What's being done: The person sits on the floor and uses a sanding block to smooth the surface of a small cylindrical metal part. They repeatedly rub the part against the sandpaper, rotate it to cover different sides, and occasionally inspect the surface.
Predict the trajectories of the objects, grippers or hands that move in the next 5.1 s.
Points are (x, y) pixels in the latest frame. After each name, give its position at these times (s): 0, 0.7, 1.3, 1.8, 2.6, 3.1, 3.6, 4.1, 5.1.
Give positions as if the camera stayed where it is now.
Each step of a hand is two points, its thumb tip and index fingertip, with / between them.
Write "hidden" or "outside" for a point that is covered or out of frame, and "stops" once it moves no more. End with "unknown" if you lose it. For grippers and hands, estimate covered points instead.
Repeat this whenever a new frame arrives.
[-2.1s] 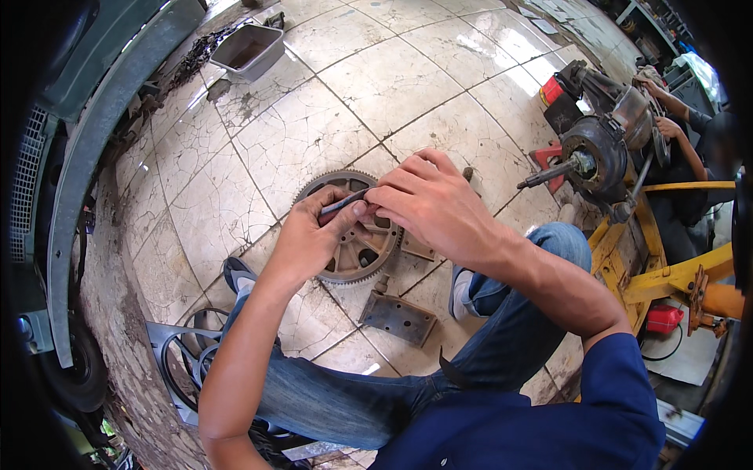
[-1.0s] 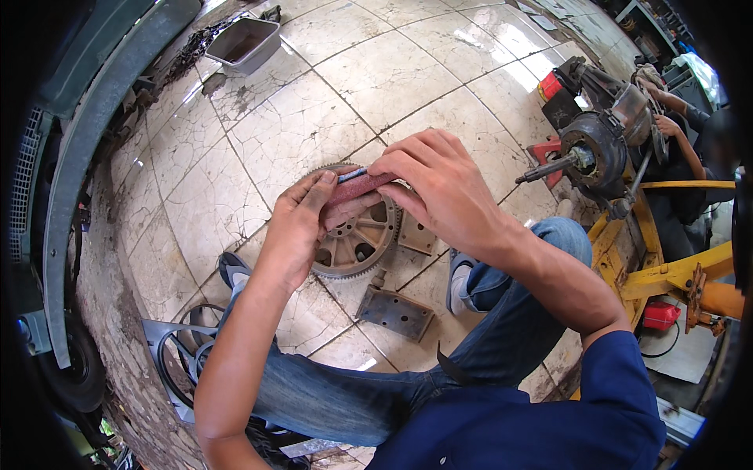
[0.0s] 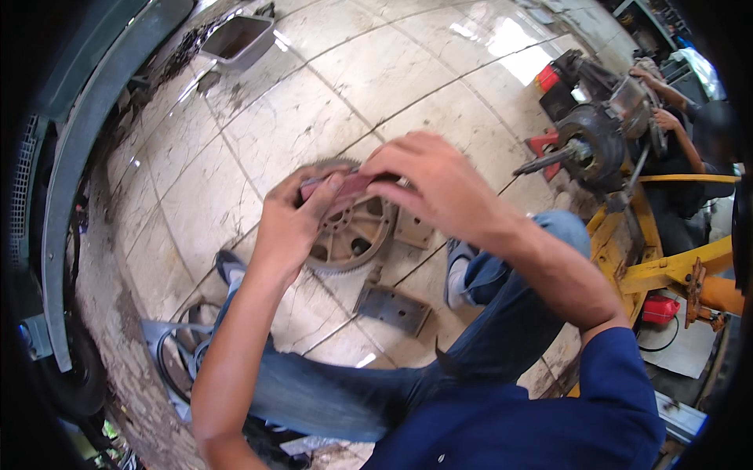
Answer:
folded red sandpaper: (348, 184) (362, 176) (403, 167) (384, 191) (379, 197) (377, 199) (377, 203) (372, 211) (378, 189)
small dark cylindrical metal part: (359, 246) (359, 246) (358, 246) hidden hidden hidden hidden hidden (304, 186)
left hand: (337, 173)/(346, 168) (342, 159)/(348, 156) (360, 256)/(361, 252) (359, 254)/(356, 245) (364, 249)/(362, 240) (360, 249)/(358, 244) (361, 249)/(356, 242) (364, 231)/(357, 223) (321, 183)/(313, 188)
right hand: (380, 186)/(376, 167) (382, 183)/(383, 168) (415, 168)/(422, 156) (399, 197)/(402, 178) (393, 205)/(400, 188) (390, 201)/(394, 187) (389, 205)/(395, 190) (384, 215)/(391, 197) (390, 190)/(395, 174)

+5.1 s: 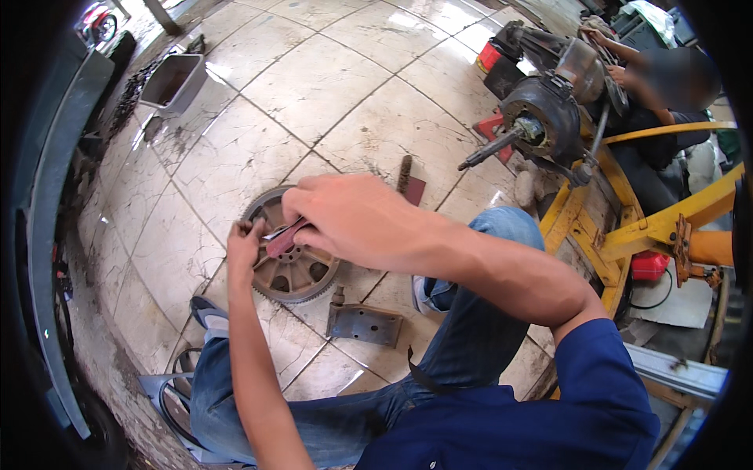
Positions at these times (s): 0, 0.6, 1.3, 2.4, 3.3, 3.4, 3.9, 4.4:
folded red sandpaper: (286, 239) (275, 242) (272, 238) (284, 271) (264, 274) (264, 272) (272, 272) (268, 277)
small dark cylindrical metal part: (246, 227) (218, 275) (232, 274) (228, 285) (208, 289) stops
left hand: (261, 221)/(255, 227) (252, 256)/(255, 241) (262, 268)/(260, 240) (268, 278)/(258, 254) (259, 288)/(242, 261) (259, 288)/(240, 261) (255, 283)/(243, 260) (253, 285)/(250, 262)
right hand: (298, 238)/(302, 218) (285, 256)/(266, 233) (295, 237)/(278, 215) (300, 265)/(275, 243) (302, 253)/(269, 234) (314, 242)/(259, 234) (337, 246)/(256, 250) (298, 277)/(249, 260)

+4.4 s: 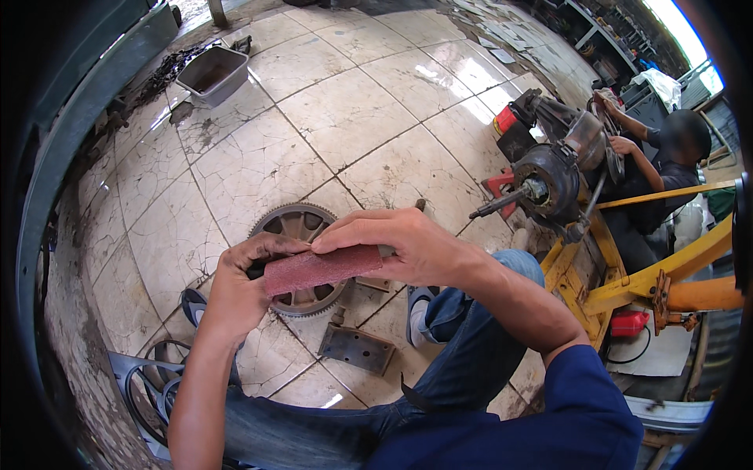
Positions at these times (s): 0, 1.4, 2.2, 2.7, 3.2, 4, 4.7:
folded red sandpaper: (322, 268) (341, 241) (332, 237) (333, 244) (342, 239) (337, 250) (337, 236)
small dark cylindrical metal part: (255, 270) (279, 269) (278, 263) (274, 261) (282, 267) (294, 271) (301, 253)
left hand: (302, 274)/(302, 253) (304, 267)/(311, 233) (317, 261)/(318, 230) (316, 255)/(316, 238) (319, 261)/(316, 239) (318, 266)/(319, 242) (319, 267)/(298, 203)
right hand: (352, 272)/(317, 246) (354, 241)/(335, 227) (347, 234)/(331, 229) (347, 246)/(328, 233) (344, 252)/(328, 231) (347, 261)/(330, 235) (355, 240)/(335, 221)

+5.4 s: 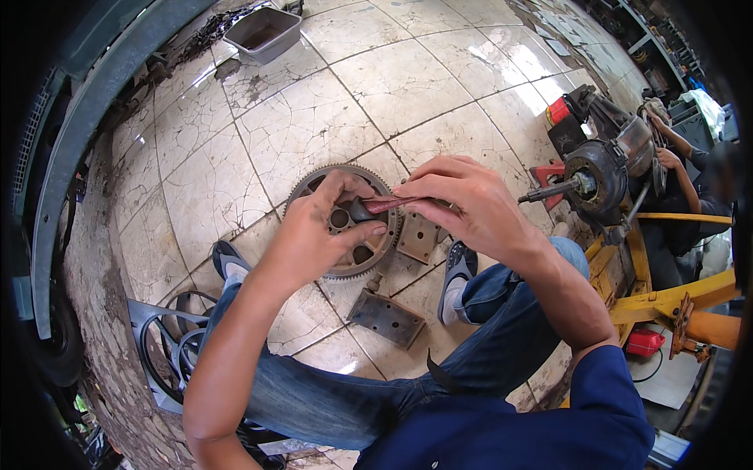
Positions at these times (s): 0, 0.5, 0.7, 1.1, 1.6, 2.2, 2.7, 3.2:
left hand: (375, 234)/(363, 191) (377, 226)/(366, 199) (375, 228)/(364, 198) (379, 226)/(368, 196) (380, 224)/(381, 184) (382, 227)/(379, 188) (380, 224)/(372, 187) (380, 225)/(370, 187)
right hand: (416, 206)/(405, 192) (415, 210)/(391, 189) (411, 214)/(388, 195) (413, 210)/(391, 198) (412, 214)/(399, 197) (405, 217)/(398, 182) (409, 206)/(402, 179) (412, 211)/(406, 184)

